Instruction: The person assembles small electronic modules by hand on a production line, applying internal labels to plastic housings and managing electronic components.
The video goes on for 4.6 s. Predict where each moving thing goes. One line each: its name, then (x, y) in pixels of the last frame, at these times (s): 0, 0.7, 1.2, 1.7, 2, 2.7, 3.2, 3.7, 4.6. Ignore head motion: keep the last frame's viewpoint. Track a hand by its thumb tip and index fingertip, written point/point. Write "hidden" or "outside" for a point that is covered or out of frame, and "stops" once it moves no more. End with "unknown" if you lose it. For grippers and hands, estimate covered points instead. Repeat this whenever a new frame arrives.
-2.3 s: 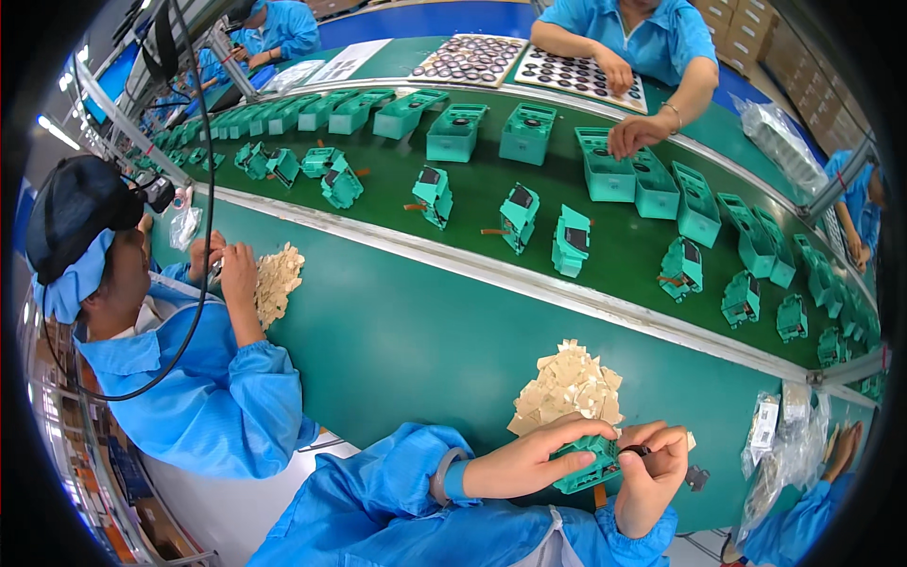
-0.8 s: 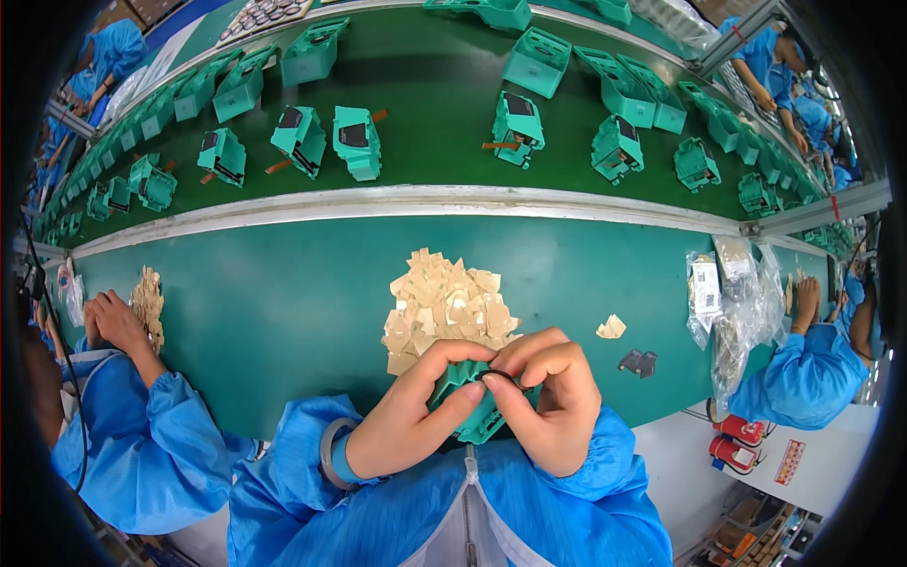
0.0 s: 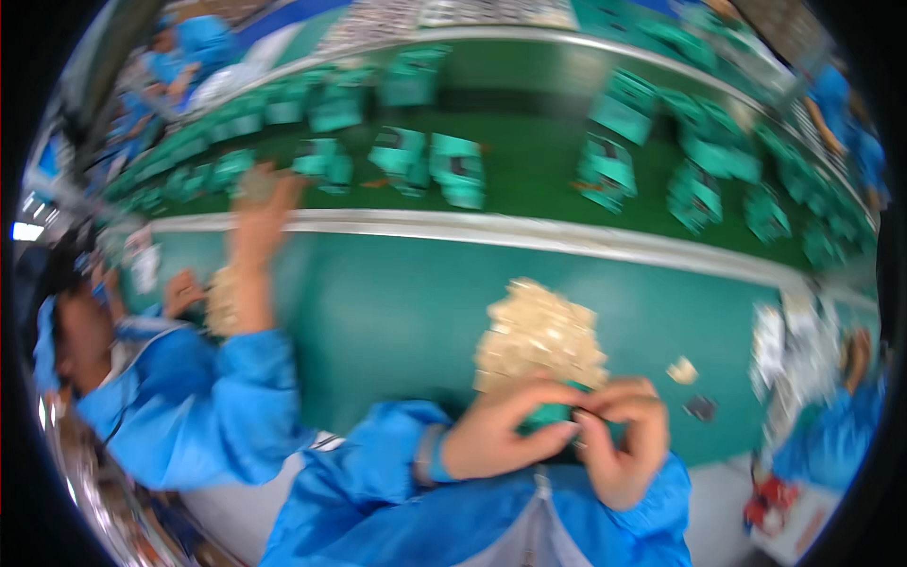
green plastic housing: (556, 414) (553, 401) (541, 402) (556, 401) (557, 404) (563, 415) (568, 418) (583, 414) (732, 195)
black adhesive label: (581, 411) (566, 419) (567, 415) (571, 418) (576, 419) (585, 427) (594, 437) (584, 425) (736, 188)
left hand: (571, 432)/(584, 397) (546, 429)/(555, 383) (532, 437)/(536, 391) unknown
right hand: (582, 418)/(612, 415) (572, 422)/(599, 417) (550, 426)/(586, 417) (555, 425)/(594, 420) (561, 427)/(599, 419) (577, 427)/(608, 416) (585, 437)/(614, 423) (621, 405)/(670, 329) (744, 442)/(744, 436)

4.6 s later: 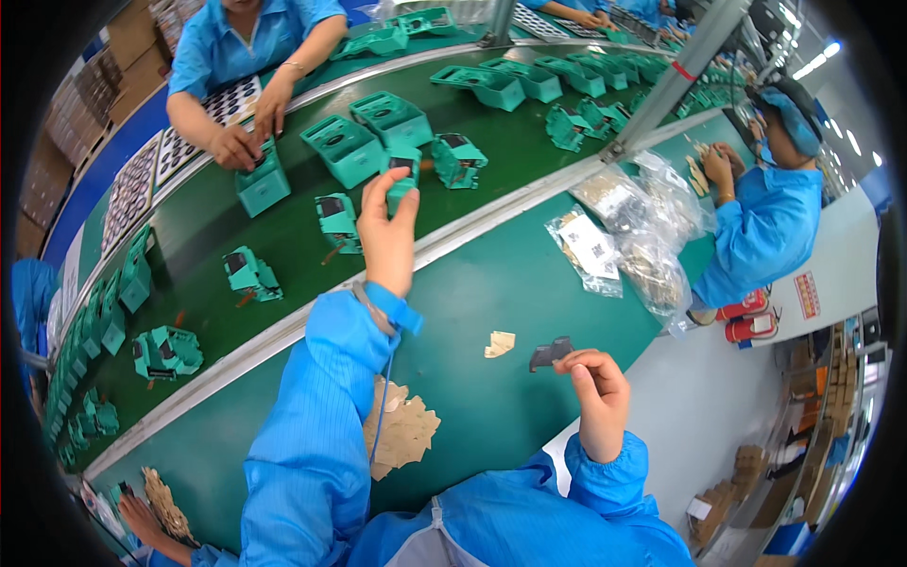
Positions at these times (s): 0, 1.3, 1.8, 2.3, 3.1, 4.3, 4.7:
green plastic housing: (402, 176) (377, 199) stops
black adhesive label: (401, 167) (379, 189) stops
black adhesive label: hidden (503, 341) (444, 427) (430, 439) (435, 433) (428, 419) (438, 421)
beige label backing paper: hidden (502, 341) (443, 427) (428, 436) (433, 429) (428, 410) (437, 416)
left hand: (410, 199)/(400, 176) (423, 431)/(434, 425) (440, 448)/(440, 431) (431, 452)/(426, 442) (434, 445)/(431, 436) (424, 429)/(406, 404) (431, 432)/(428, 422)
right hand: (579, 369)/(573, 366) (515, 363)/(522, 352) (459, 451)/(460, 434) (448, 446)/(441, 431) (447, 439)/(440, 425) (446, 414)/(441, 405) (449, 423)/(444, 408)

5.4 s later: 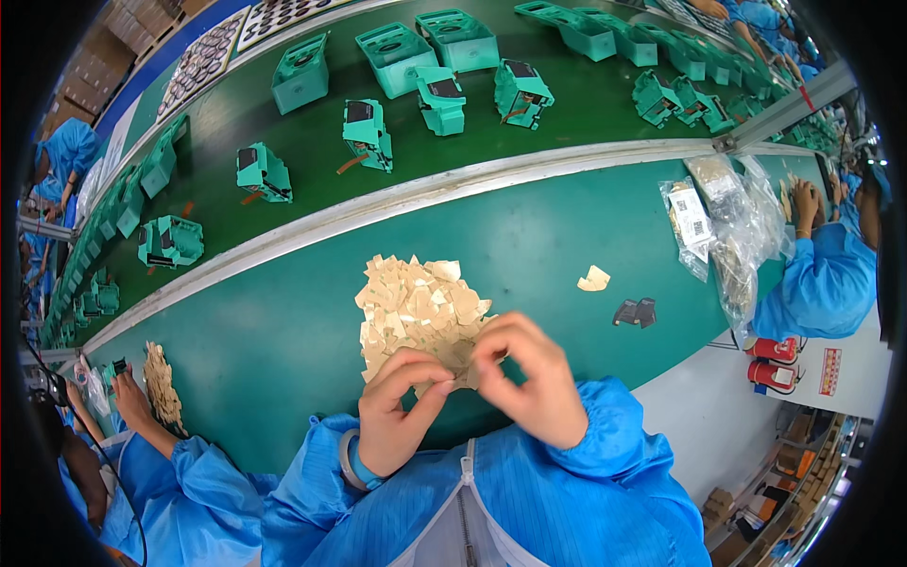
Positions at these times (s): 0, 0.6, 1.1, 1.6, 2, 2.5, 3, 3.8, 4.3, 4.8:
green plastic housing: hidden hidden (716, 113) (716, 113) (716, 113) (716, 113) (734, 81) (513, 357) (522, 367) (532, 366)
black adhesive label: (456, 383) (460, 409) (467, 400) (476, 408) (568, 217) hidden hidden (573, 328) (556, 340) (550, 337)
left hand: (446, 386)/(446, 377) (451, 410)/(408, 328) (459, 406)/(429, 321) (464, 409)/(444, 336) (435, 387)/(425, 365) (394, 374)/(374, 352) (444, 372)/(412, 349) (506, 358)/(512, 319) (528, 364)/(528, 324) (540, 361)/(539, 319)
right hand: (481, 368)/(485, 357) (485, 361)/(467, 353) (488, 351)/(481, 351) (474, 403)/(477, 397) (590, 293)/(598, 231) (712, 135)/(722, 94) (739, 108)/(762, 79) (573, 342)/(601, 307) (544, 353)/(583, 337) (552, 343)/(582, 336)

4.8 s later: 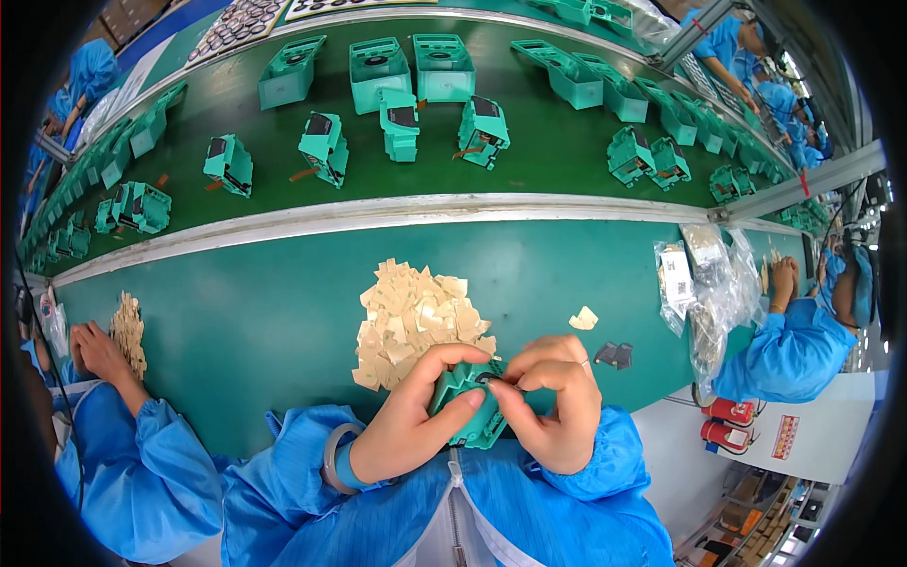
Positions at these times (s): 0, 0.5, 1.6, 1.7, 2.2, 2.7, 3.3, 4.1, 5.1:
green plastic housing: (472, 403) (477, 400) (485, 398) (485, 399) (495, 404) (503, 402) (512, 400) (522, 403) (514, 388)
black adhesive label: (490, 377) (495, 373) (520, 368) (534, 371) (523, 367) (530, 365) (534, 362) (553, 366) (558, 369)
left hand: (478, 399)/(484, 357) (487, 393)/(491, 356) (492, 389)/(495, 356) (490, 390)/(491, 355) (505, 392)/(509, 355) (513, 389)/(518, 354) (522, 384)/(526, 352) (535, 386)/(540, 361) (536, 385)/(540, 372)
right hand: (492, 383)/(523, 382) (498, 383)/(524, 380) (519, 376)/(547, 372) (528, 377)/(561, 372) (511, 375)/(542, 363) (519, 374)/(549, 365) (527, 372)/(558, 362) (542, 371)/(568, 365) (567, 383)/(583, 359)

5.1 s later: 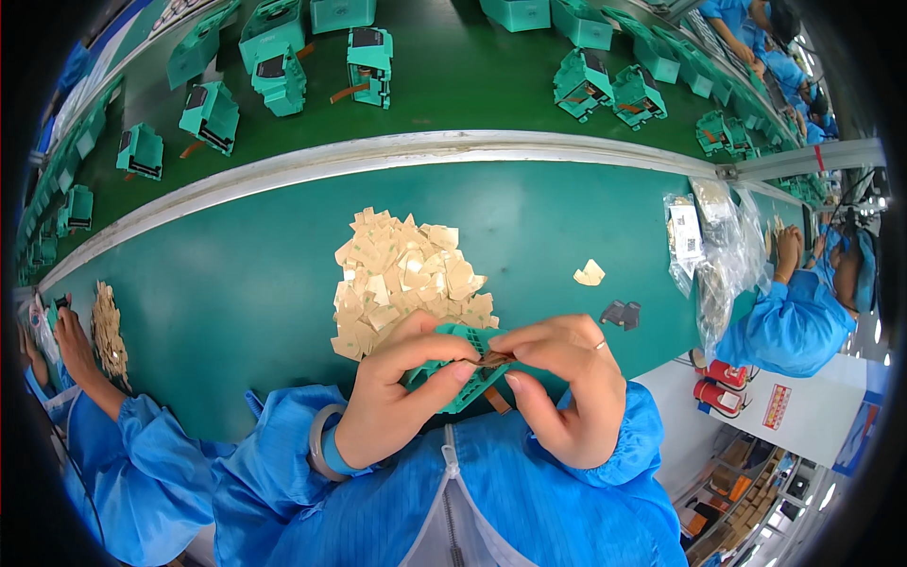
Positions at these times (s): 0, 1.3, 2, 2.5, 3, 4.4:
green plastic housing: (456, 369) (482, 383) (489, 384) (490, 384) (493, 384) (494, 374)
black adhesive label: (495, 359) (551, 349) (529, 348) (532, 351) (535, 348) (508, 396)
left hand: (470, 375)/(475, 360) (498, 386)/(489, 325) (500, 378)/(498, 332) (500, 372)/(500, 335) (503, 372)/(505, 337) (493, 428)/(485, 374)
right hand: (506, 377)/(521, 353) (528, 363)/(545, 348) (509, 361)/(524, 346) (509, 363)/(526, 350) (515, 355)/(533, 343) (522, 402)/(532, 380)

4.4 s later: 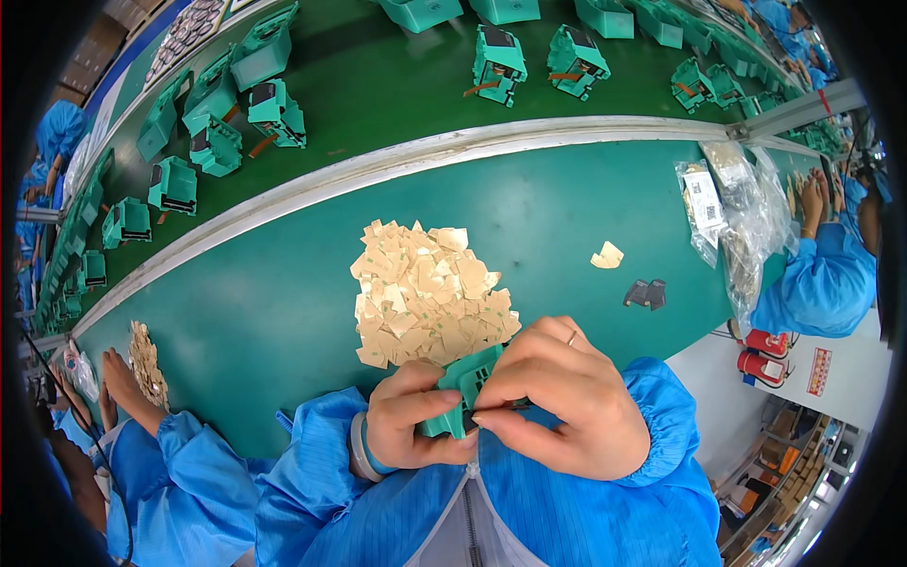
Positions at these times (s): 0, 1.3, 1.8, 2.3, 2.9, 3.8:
black adhesive label: (472, 418) (489, 437) (486, 410) (498, 387) (484, 395) (486, 399)
left hand: (481, 439)/(454, 394) (482, 445)/(453, 388) (486, 431)/(459, 386) (486, 429)/(465, 381) (466, 431)/(447, 384) (458, 433)/(446, 392)
right hand: (491, 421)/(492, 403) (497, 424)/(501, 424) (493, 421)/(494, 402) (493, 407)/(493, 390) (492, 406)/(488, 390) (487, 409)/(486, 395)

